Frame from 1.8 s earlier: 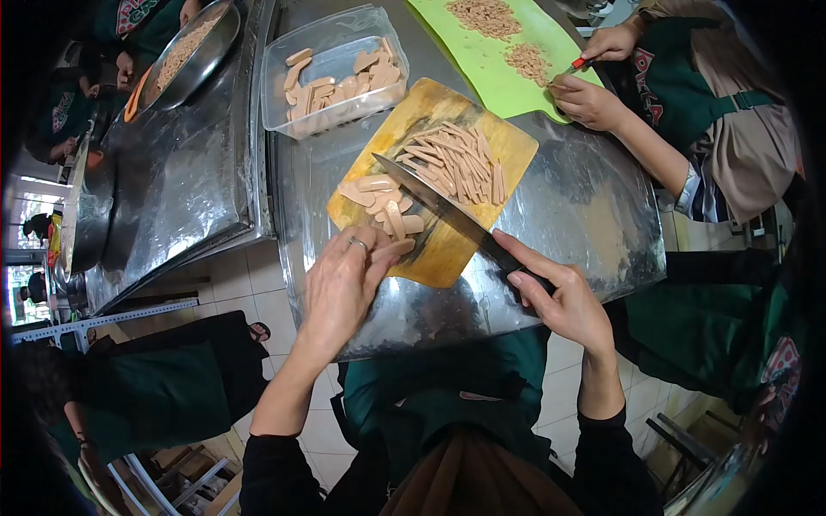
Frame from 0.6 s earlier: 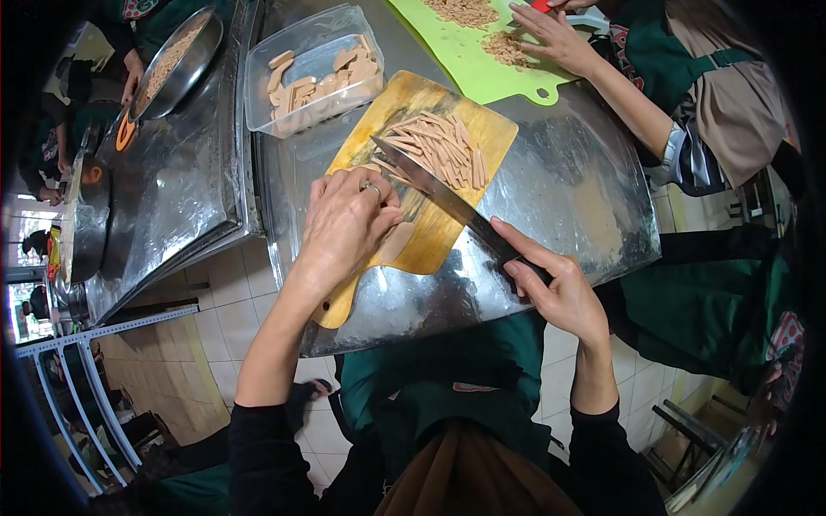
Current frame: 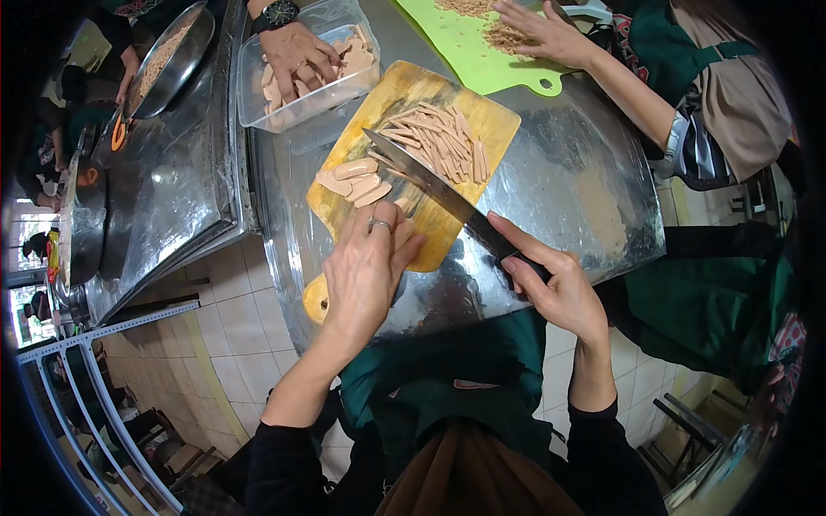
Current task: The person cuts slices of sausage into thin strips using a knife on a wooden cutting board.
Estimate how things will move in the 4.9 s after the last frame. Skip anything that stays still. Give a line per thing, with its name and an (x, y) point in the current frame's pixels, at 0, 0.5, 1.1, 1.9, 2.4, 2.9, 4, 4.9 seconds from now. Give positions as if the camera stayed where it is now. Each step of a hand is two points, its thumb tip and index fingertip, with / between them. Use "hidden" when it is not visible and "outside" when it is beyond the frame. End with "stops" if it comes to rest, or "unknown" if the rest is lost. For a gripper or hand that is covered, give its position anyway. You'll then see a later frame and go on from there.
large kitchen knife with black handle: (460, 206) (458, 207) (449, 266) (455, 253) (438, 241) (428, 237) (447, 242) (431, 253)
left hand: (414, 236)/(393, 220) (383, 213)/(371, 200) (405, 251)/(386, 228) (405, 245)/(388, 224) (405, 244)/(391, 220) (402, 242)/(388, 220) (388, 250)/(378, 221) (395, 264)/(380, 227)
right hand: (508, 264)/(492, 226) (507, 265)/(491, 230) (491, 342)/(483, 288) (499, 329)/(485, 277) (491, 306)/(472, 253) (478, 302)/(459, 251) (496, 319)/(488, 260) (494, 317)/(471, 265)

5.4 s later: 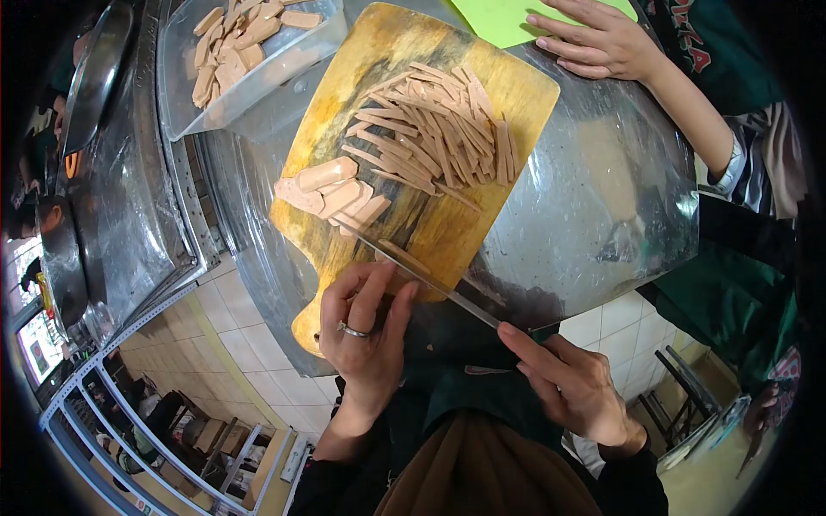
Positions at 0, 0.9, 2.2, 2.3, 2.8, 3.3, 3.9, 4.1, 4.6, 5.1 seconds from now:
large kitchen knife with black handle: (448, 292) (460, 241) (458, 309) (459, 309) (453, 299) (462, 258) (449, 297) (449, 302) (428, 280) (431, 271)
right hand: (530, 371)/(504, 324) (570, 295)/(504, 250) (544, 402)/(510, 338) (546, 402)/(510, 337) (539, 386)/(502, 317) (534, 332)/(510, 274) (537, 378)/(505, 323) (542, 386)/(508, 333) (522, 366)/(480, 297) (520, 345)/(484, 292)

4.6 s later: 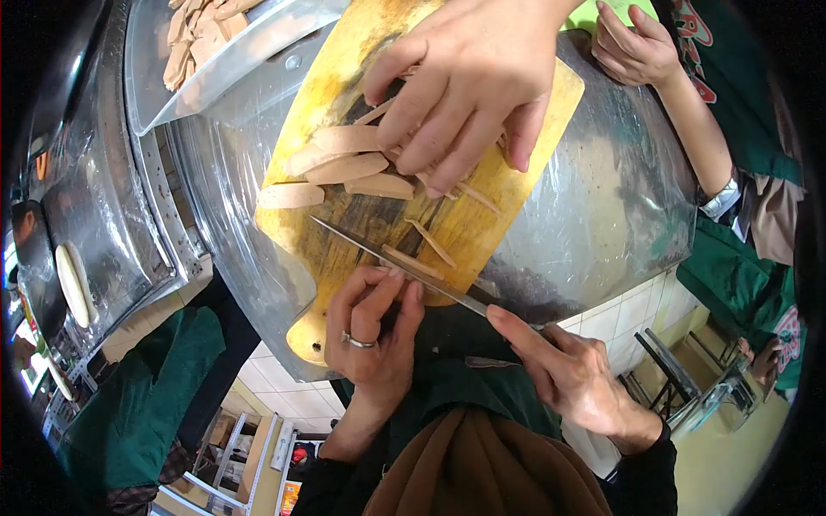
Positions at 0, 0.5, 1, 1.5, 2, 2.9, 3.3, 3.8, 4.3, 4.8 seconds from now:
large kitchen knife with black handle: (435, 284) (441, 277) (460, 304) (456, 303) (424, 278) (482, 253) (528, 238) (528, 243) (509, 277) (515, 280)
pink sausage slices cut into strips: (412, 266) (414, 271) (412, 278) (410, 274) (405, 269) (416, 287) (431, 304) stops
left hand: (412, 283)/(395, 273) (411, 279)/(394, 272) (412, 280)/(395, 273) (407, 284)/(390, 279) (407, 285)/(390, 279) (411, 279)/(398, 275) (414, 271)/(411, 252) (441, 230)/(441, 208) (378, 265)/(380, 248) (396, 275)/(404, 243)
right hand: (528, 369)/(495, 306) (527, 348)/(500, 302) (539, 371)/(518, 329) (537, 379)/(514, 332) (509, 350)/(479, 299) (537, 317)/(523, 262) (575, 327)/(579, 280) (565, 324)/(573, 277) (560, 351)/(560, 308) (565, 352)/(565, 314)

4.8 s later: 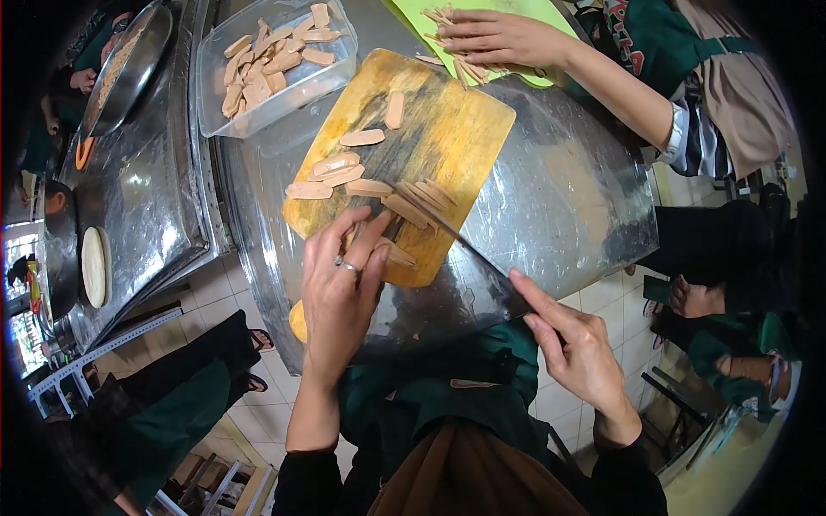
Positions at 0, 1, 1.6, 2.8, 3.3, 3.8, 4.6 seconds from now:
left hand: (380, 250)/(384, 220) (395, 211)/(393, 193) (357, 223)/(347, 213) (389, 262)/(400, 232) (392, 260)/(404, 227) (390, 266)/(401, 229) (389, 267)/(402, 229)
right hand: (533, 320)/(516, 269) (548, 321)/(535, 277) (537, 333)/(523, 287) (539, 313)/(518, 273) (546, 304)/(520, 259) (556, 303)/(522, 260) (552, 305)/(514, 256)

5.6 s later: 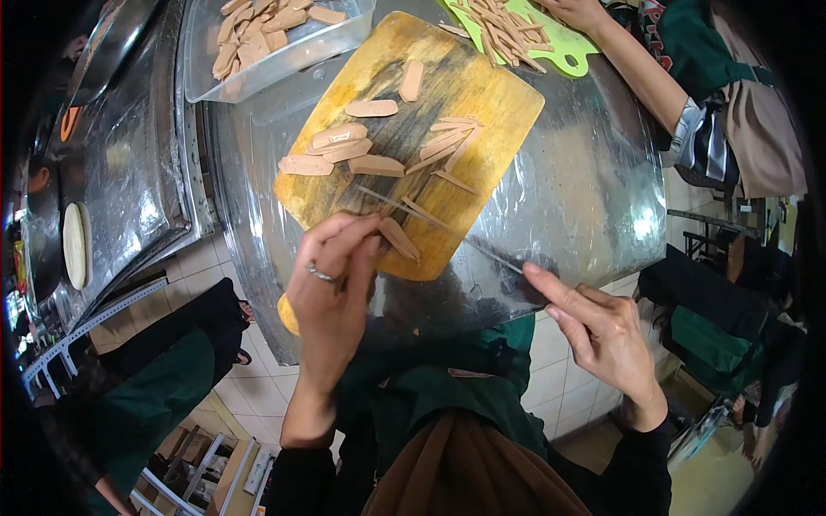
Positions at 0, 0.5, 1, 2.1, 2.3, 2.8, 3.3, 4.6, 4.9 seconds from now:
large kitchen knife with black handle: (471, 243) (466, 269) (461, 273) (437, 277) (419, 253) (457, 243) (483, 256) (469, 261) (447, 292)
left hand: (373, 244)/(374, 219) (384, 262)/(385, 242) (386, 263)/(387, 240) (390, 264)/(392, 238) (389, 263)/(390, 239) (380, 262)/(380, 244) (376, 263)/(384, 241) (372, 271)/(392, 236) (343, 252)/(338, 239)
right hand: (552, 310)/(528, 265) (536, 333)/(519, 285) (527, 348)/(514, 294) (491, 369)/(478, 303) (477, 339)/(461, 276) (512, 328)/(503, 272) (525, 335)/(520, 284) (522, 347)/(513, 303) (509, 364)/(491, 320)

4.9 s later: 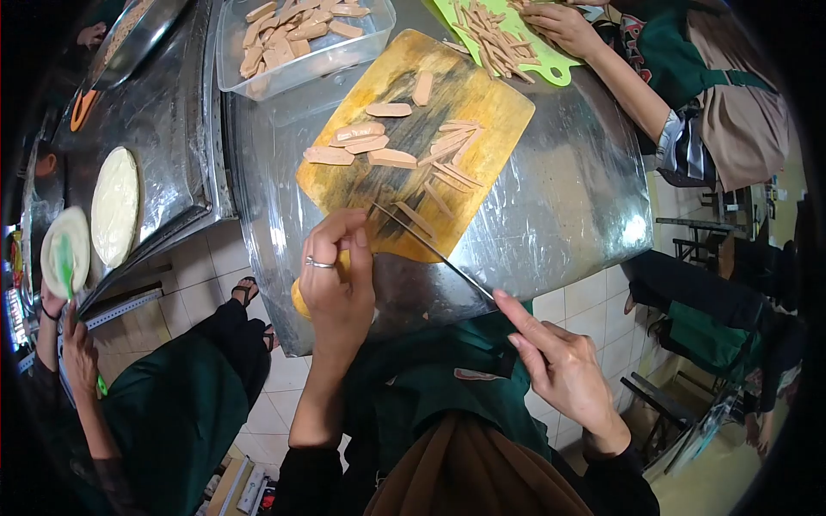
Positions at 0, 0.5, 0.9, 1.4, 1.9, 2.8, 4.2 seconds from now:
large kitchen knife with black handle: (458, 271) (506, 198) (506, 164) (502, 183) (507, 195) (505, 214) (512, 242)
pink sausage slices cut into strips: (416, 219) (461, 148) (467, 112) stops
small stack of pink sausage slices: (360, 137) (360, 137) (360, 137) (366, 137) (360, 140) (409, 219) (422, 209)
left hand: (361, 235)/(358, 221) (368, 232)/(369, 219) (373, 174)/(377, 140) (362, 152)/(356, 123) (365, 151)/(352, 131) (424, 227)/(404, 219) (429, 233)/(419, 210)
right hand: (519, 339)/(501, 291) (555, 268)/(544, 219) (553, 228)/(537, 180) (547, 250)/(536, 204) (548, 260)/(538, 213) (544, 278)/(534, 232) (550, 309)/(550, 261)

